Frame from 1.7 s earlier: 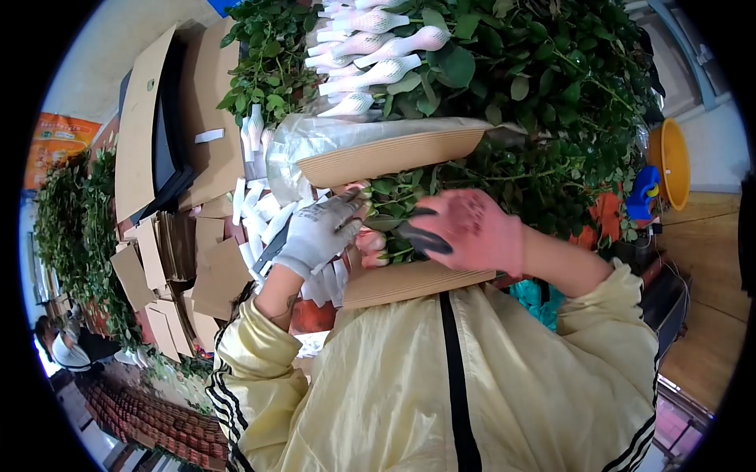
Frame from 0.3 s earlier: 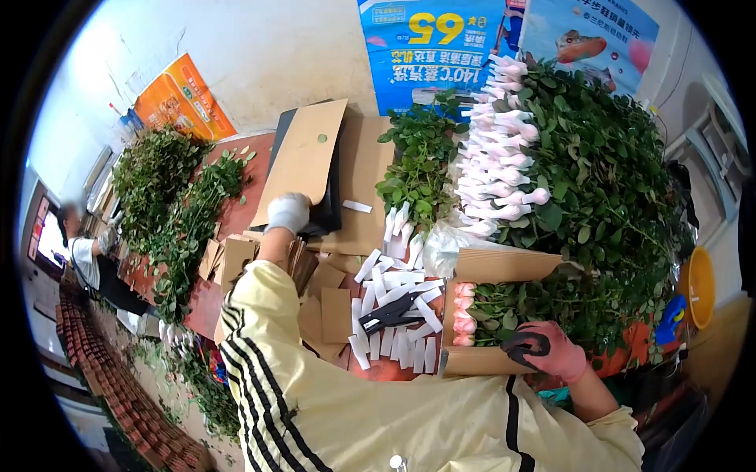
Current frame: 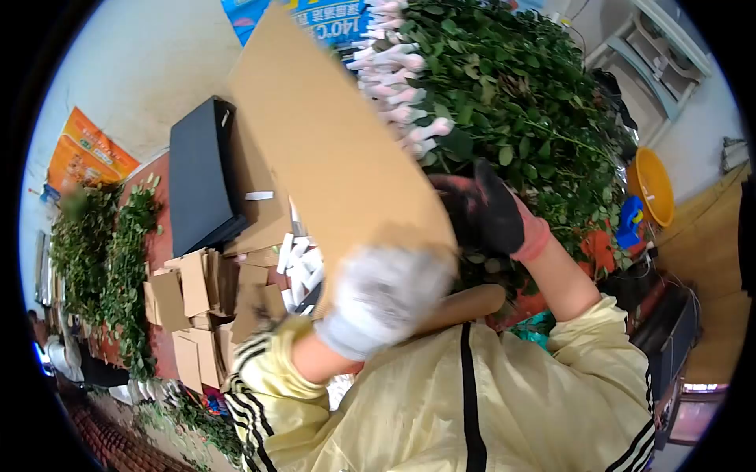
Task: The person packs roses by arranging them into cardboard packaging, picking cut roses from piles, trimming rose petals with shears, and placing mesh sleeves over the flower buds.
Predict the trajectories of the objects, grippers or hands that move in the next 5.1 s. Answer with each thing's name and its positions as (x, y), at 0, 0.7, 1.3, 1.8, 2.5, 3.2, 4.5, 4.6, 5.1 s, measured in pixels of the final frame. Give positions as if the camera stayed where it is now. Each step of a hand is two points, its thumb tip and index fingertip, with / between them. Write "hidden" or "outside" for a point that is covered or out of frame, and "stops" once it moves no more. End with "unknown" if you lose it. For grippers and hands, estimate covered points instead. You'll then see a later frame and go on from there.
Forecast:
large corrugated cardboard sheet: (337, 165) (411, 200) (429, 217) (427, 213) (427, 204) (423, 209) stops
small cardboard piece: (272, 310) (272, 310) (272, 310) (272, 310) (278, 309) (413, 270) stops
left hand: (419, 281)/(424, 257) (384, 276)/(385, 290) (386, 297)/(377, 302) (330, 326)/(327, 318) (274, 305)/(247, 276) (411, 275)/(403, 254) (389, 292)/(378, 299) (383, 285)/(374, 290) (384, 286)/(374, 290)
right hand: (474, 170)/(427, 182) (476, 242)/(464, 216) (412, 301)/(391, 278) (420, 304)/(403, 280) (418, 304)/(403, 278) (419, 289)/(402, 259) (424, 262)/(435, 252) stops

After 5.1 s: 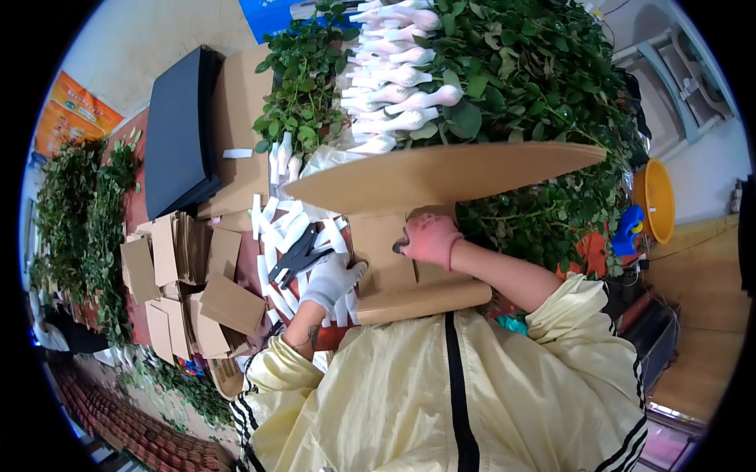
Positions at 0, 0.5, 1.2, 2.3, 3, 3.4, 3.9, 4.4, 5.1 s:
large corrugated cardboard sheet: (419, 195) (419, 195) (419, 195) (419, 195) (419, 195) (419, 195) (419, 195) (419, 195) (429, 244)
bunch of mesh-sleeved roses: (295, 109) (295, 109) (284, 103) (300, 99) (273, 100) (258, 88) (252, 62) (250, 82) hidden
left hand: (362, 265)/(351, 268) (264, 175)/(259, 178) (269, 117)/(269, 115) (303, 151)/(298, 145) (244, 126)/(254, 108) (188, 113)/(239, 87) (168, 103)/(194, 92) (173, 91)/(179, 88) (359, 278)/(369, 284)
right hand: (405, 245)/(419, 238) (433, 307)/(404, 269) (320, 62)/(277, 58) (303, 79)/(281, 76) (292, 102)/(252, 94) (277, 109)/(239, 95) (262, 56)/(247, 51) (257, 113)/(226, 87) unknown

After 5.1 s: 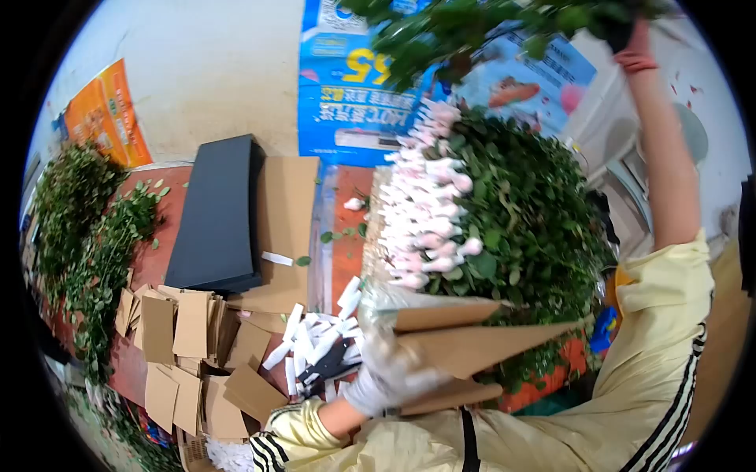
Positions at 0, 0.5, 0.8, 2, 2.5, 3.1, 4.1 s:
large corrugated cardboard sheet: (461, 354) (442, 302) (438, 299) (443, 302) stops
bunch of mesh-sleeved roses: (532, 18) (625, 326) (490, 357) (459, 355) (454, 357) (449, 356) (445, 357)
white mesh sleeve: hidden hidden hidden (437, 382) (437, 382) (437, 382) (420, 385)
left hand: (426, 375)/(449, 373) (403, 317)/(412, 286) (402, 314)/(408, 287) (410, 384)/(411, 368) (412, 370)/(409, 361) (421, 380)/(421, 374) (407, 390)/(396, 387)
right hand: (579, 44)/(573, 26) (619, 348)/(610, 309) (503, 362)/(488, 334) (475, 379)/(463, 372) (457, 373)/(446, 368) (460, 382)/(456, 374) (443, 390)/(438, 379)

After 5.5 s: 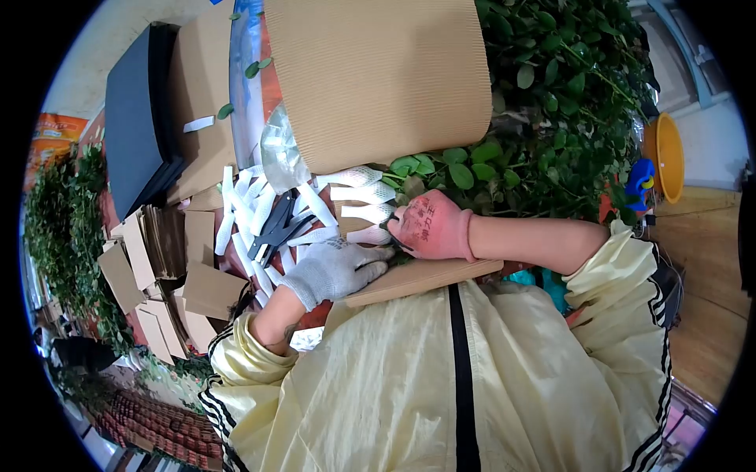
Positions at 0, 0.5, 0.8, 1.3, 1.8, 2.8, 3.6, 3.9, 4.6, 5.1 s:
bunch of mesh-sleeved roses: (419, 195) (417, 197) (418, 194) (417, 194) (418, 190) (424, 191) (423, 189) (427, 190) (443, 189) (430, 186)
white mesh sleeve: (376, 254) (349, 251) hidden hidden hidden hidden hidden hidden hidden hidden
white mesh sleeve: (369, 236) (369, 236) (362, 238) (318, 237) (318, 237) hidden hidden hidden hidden hidden
left hand: (383, 266)/(387, 254) (348, 251)/(340, 243) (334, 253)/(328, 245) (394, 290)/(397, 263) (392, 279)/(389, 246) (339, 259)/(346, 237) (298, 244)/(297, 228) (298, 245)/(295, 227) (285, 240)/(285, 229) (354, 230)/(365, 218)
right hand: (411, 242)/(415, 230) (412, 231)/(409, 225) (411, 227)/(412, 224) (412, 231)/(409, 223) (421, 235)/(417, 226) (413, 221)/(392, 205) (362, 193)/(358, 199) (370, 185)/(361, 199) (415, 229)/(393, 206) (408, 250)/(401, 232)

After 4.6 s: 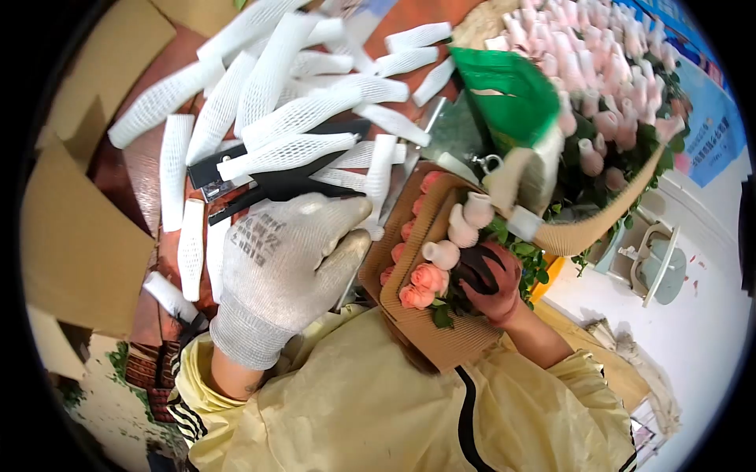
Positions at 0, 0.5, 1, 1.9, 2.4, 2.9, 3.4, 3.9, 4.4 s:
bunch of mesh-sleeved roses: (475, 245) (472, 238) (474, 232) (460, 239) stops
pink rose with leafy stem: (428, 278) (442, 290) (461, 295) (550, 317) (546, 448) (564, 410) (554, 419) (546, 399) (559, 425)
left hand: (359, 236)/(362, 211) (439, 268)/(447, 255) (461, 274)/(468, 258) (448, 305)/(486, 262) (438, 296)/(482, 254) (421, 278)/(473, 241) (425, 272)/(476, 248) (410, 273)/(465, 233) (425, 290)/(476, 246)
right hand: (456, 280)/(468, 255) (460, 308)/(469, 291) (467, 297)/(474, 273) (534, 321)/(553, 302) (551, 421)/(556, 422) (561, 388)/(564, 383) (555, 386)/(553, 387) (543, 372)/(540, 371) (564, 399)/(564, 397)

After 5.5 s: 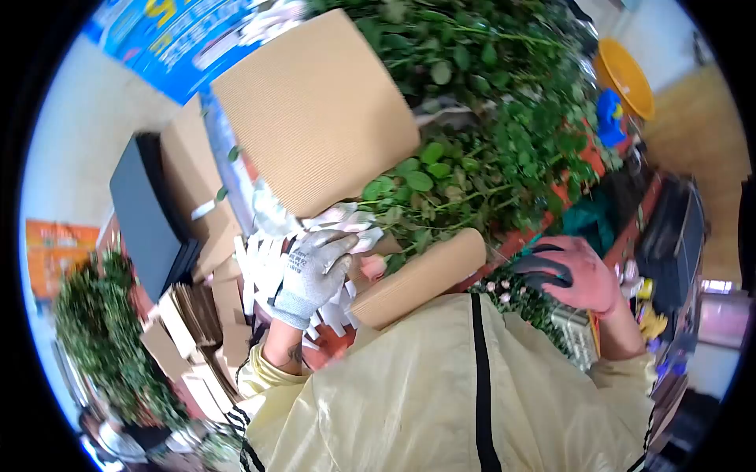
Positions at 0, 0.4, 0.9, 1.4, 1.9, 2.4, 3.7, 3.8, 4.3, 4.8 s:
pink rose with leafy stem: (369, 238) (369, 238) (371, 246) (373, 256) (370, 256) (375, 250) hidden hidden (621, 414) hidden
white mesh sleeve: (363, 241) (363, 241) (362, 250) (364, 257) (286, 254) (283, 258) hidden hidden hidden hidden
left hand: (348, 259)/(355, 240) (330, 269)/(333, 256) (371, 277)/(375, 264) (345, 273)/(338, 261) (293, 280)/(286, 264) (377, 278)/(375, 264) (391, 259)/(388, 223) (386, 256)/(383, 222) (366, 229)/(371, 213) (387, 276)/(388, 251)
right hand: (543, 297)/(526, 265) (402, 262)/(395, 248) (398, 245)/(389, 230) (396, 242)/(389, 237) (394, 240)/(386, 236) (398, 238)/(378, 225) unknown

